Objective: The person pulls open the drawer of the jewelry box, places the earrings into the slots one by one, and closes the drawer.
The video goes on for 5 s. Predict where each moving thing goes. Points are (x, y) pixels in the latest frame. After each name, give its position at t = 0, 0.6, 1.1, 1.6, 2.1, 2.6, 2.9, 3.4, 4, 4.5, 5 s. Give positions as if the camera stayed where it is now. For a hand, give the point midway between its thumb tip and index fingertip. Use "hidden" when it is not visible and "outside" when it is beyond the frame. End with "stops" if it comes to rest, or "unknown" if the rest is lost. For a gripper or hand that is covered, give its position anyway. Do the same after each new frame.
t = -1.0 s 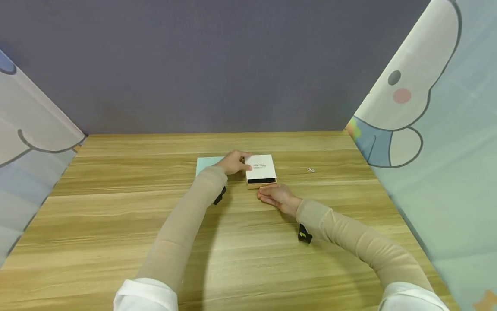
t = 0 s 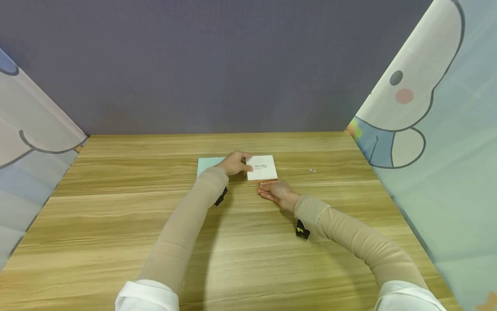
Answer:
left hand: (253, 162) (254, 162) (254, 162) (254, 162) (243, 173) (205, 170) (198, 165) (199, 160) unknown
right hand: (258, 189) (259, 189) (259, 188) (261, 189) (258, 197) (233, 201) (219, 197) (208, 193) (208, 191) (207, 192) (207, 196)

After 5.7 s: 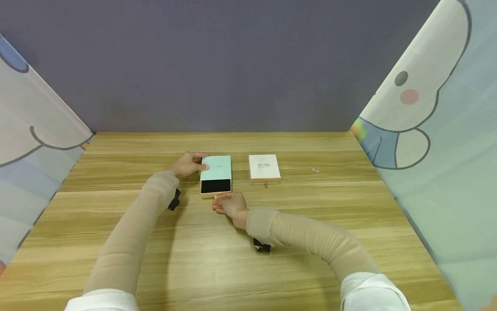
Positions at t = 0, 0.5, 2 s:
right hand: (210, 203) (210, 205) (258, 177)

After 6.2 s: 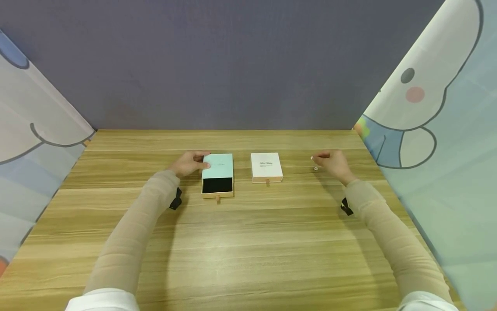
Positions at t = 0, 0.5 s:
small silver earring: (312, 158) (296, 156)
right hand: (315, 157) (299, 155)

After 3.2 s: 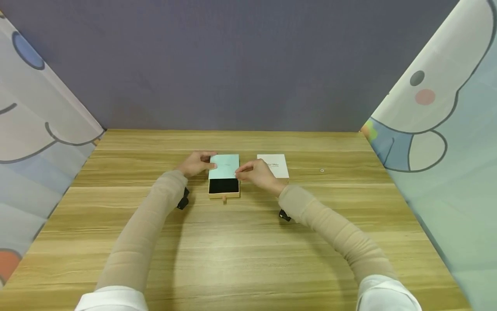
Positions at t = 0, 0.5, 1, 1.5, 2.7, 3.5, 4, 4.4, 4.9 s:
small silver earring: (235, 174) (228, 179) (222, 183) (220, 185) stops
right hand: (233, 176) (226, 180) (220, 184) (217, 186) (217, 189) (216, 187) (216, 186) (223, 183) (254, 178)

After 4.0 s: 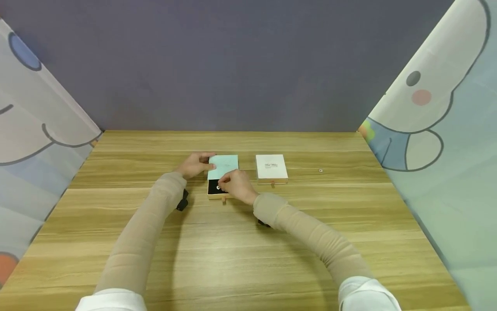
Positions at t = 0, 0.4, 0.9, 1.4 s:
right hand: (215, 187) (223, 184) (254, 178) (282, 164)

